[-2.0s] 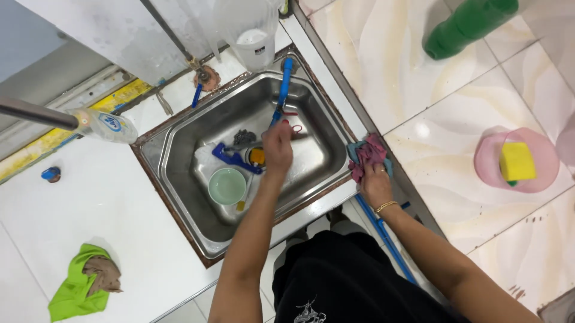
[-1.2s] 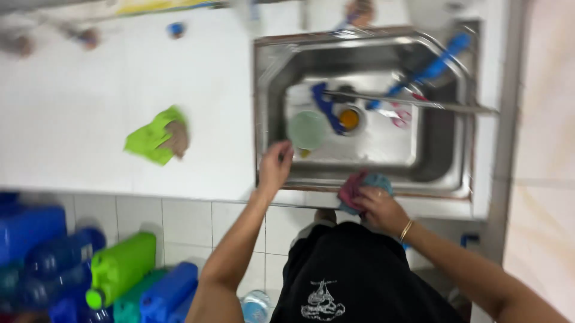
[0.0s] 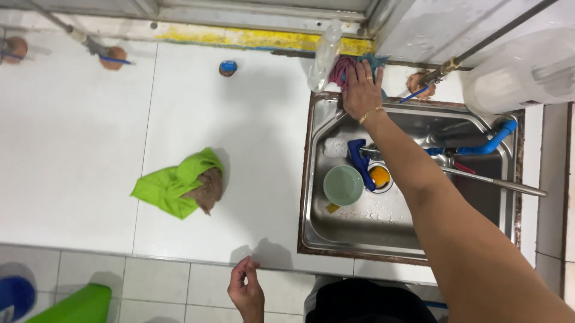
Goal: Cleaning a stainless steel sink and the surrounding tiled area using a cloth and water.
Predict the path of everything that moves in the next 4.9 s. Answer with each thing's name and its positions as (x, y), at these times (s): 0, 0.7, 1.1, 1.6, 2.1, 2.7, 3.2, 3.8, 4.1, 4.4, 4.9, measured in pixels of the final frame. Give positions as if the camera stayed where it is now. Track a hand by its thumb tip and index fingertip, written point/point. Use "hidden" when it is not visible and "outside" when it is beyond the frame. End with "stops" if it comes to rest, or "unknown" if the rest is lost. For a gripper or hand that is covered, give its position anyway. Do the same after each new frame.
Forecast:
maroon cloth: (341, 70) (388, 60) (364, 70) (378, 69) (357, 131) (377, 181) (374, 194) (394, 180) (401, 169) (415, 176) (404, 166)
blue-grey cloth: (374, 63) (404, 73) (420, 79) hidden hidden (381, 148) (392, 178) (400, 133) (414, 148) hidden hidden
blue tap lever: (413, 95) (413, 95) (413, 95) (413, 95) (413, 95) (413, 95) (413, 95) (408, 93) (431, 93) (418, 99) (418, 99)
left hand: (249, 266)/(249, 261) (256, 257)/(255, 251) (261, 252)/(260, 246) (271, 241)/(272, 235) (339, 183)/(325, 171) (381, 157)/(386, 161) (398, 174)/(401, 181) (392, 171)/(391, 169) (401, 167)/(392, 167) (412, 157)/(407, 152) (419, 157)/(417, 145)
right hand: (348, 87)/(352, 65) (390, 70)/(391, 68) (385, 77)/(382, 67) (397, 74)/(399, 65) (372, 135)/(368, 123) (394, 126)/(377, 132) (363, 159)/(360, 166) (401, 113)/(399, 91) (409, 116)/(411, 87) (400, 137)/(397, 125) (417, 159)/(410, 151)

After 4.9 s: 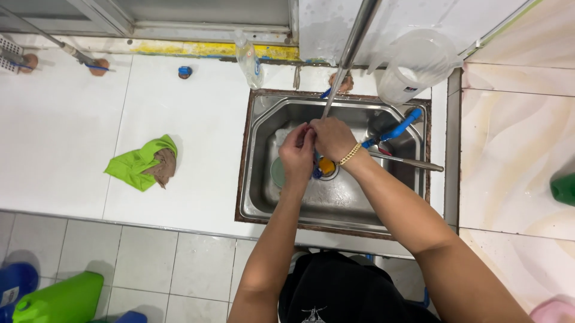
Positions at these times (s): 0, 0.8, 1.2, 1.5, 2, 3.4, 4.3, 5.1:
maroon cloth: (310, 145) (319, 142) (314, 142) (308, 141) (313, 139) hidden (362, 163) (352, 172)
blue-grey cloth: hidden (329, 142) (325, 148) (322, 153) (315, 162) hidden (376, 162) (371, 161)
blue tap lever: (326, 92) (326, 92) (319, 88) (315, 86) (334, 88) stops
left hand: (308, 132)/(306, 123) (312, 149)/(313, 138) (315, 152)/(311, 139) (308, 153)/(304, 141) (314, 153)/(316, 147) (366, 179)/(376, 174) (355, 178)/(371, 152) (358, 182)/(354, 180)
right hand: (317, 138)/(314, 132) (330, 145)/(333, 134) (314, 92)/(317, 80) (310, 94)/(315, 83) (309, 176)/(315, 173) (367, 193)/(354, 191) (362, 186)/(362, 183) (360, 180)/(360, 169)

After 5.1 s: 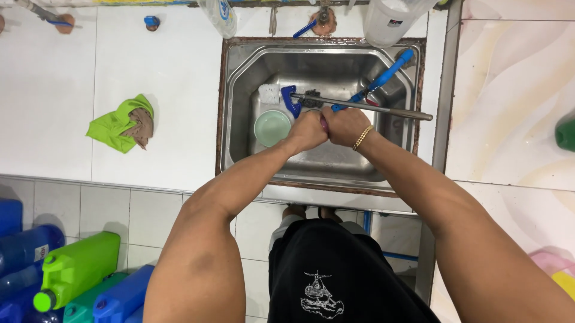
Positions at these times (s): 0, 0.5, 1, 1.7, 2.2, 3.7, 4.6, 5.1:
maroon cloth: (324, 123) (317, 103) (288, 116) (188, 137) stops
blue-grey cloth: (336, 107) (331, 107) (308, 114) (349, 76) (315, 90) (339, 134) (318, 84) (329, 4)
left hand: (327, 133)/(323, 131) (306, 104)/(308, 94) (274, 111)/(275, 107) (189, 114)/(172, 98) (290, 100)/(297, 90) (257, 91)/(257, 92) (232, 81)/(201, 59) (196, 20)/outside
right hand: (329, 130)/(330, 118) (326, 108)/(329, 94) (328, 87)/(318, 98) (376, 47)/(382, 55) (355, 55)/(354, 62) (439, 60)/(417, 36) (396, 30)/outside outside

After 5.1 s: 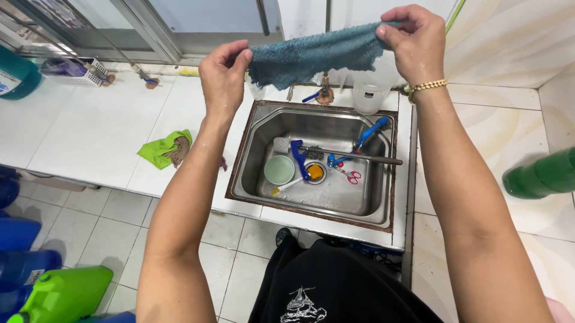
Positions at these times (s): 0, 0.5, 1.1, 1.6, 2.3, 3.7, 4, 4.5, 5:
blue-grey cloth: (314, 56) (338, 88) (353, 117) (338, 139) (387, 188) outside outside outside outside
bottle of green liquid: (542, 175) (542, 175) (542, 175) (542, 175) (542, 175) (542, 175) (542, 175) (542, 175) outside
left hand: (250, 54)/(248, 43) (274, 77)/(274, 75) (299, 101)/(295, 92) (317, 130)/(315, 110) (380, 165)/(371, 174) (384, 221)/(382, 219) (385, 216)/(382, 216) (377, 206)/(377, 205) (343, 208)/(342, 206)
right hand: (376, 33)/(382, 16) (403, 69)/(406, 54) (403, 85)/(402, 89) (355, 136)/(359, 120) (400, 191)/(406, 182) outside outside outside outside

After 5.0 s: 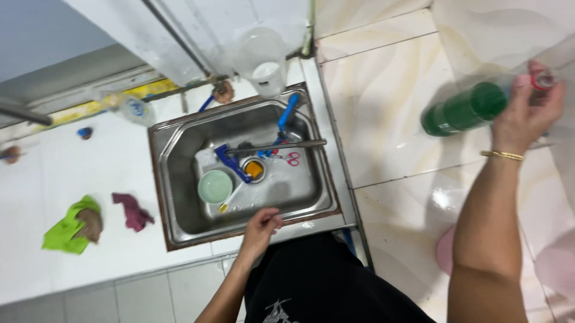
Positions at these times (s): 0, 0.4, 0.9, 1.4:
bottle of green liquid: (476, 105) (572, 96) (561, 77) hidden
left hand: (278, 218)/(278, 213) (242, 232)/(242, 227) (242, 239)/(242, 234) (233, 246)/(233, 242)
right hand: (527, 75)/(535, 72) outside outside (430, 116)/(412, 134)

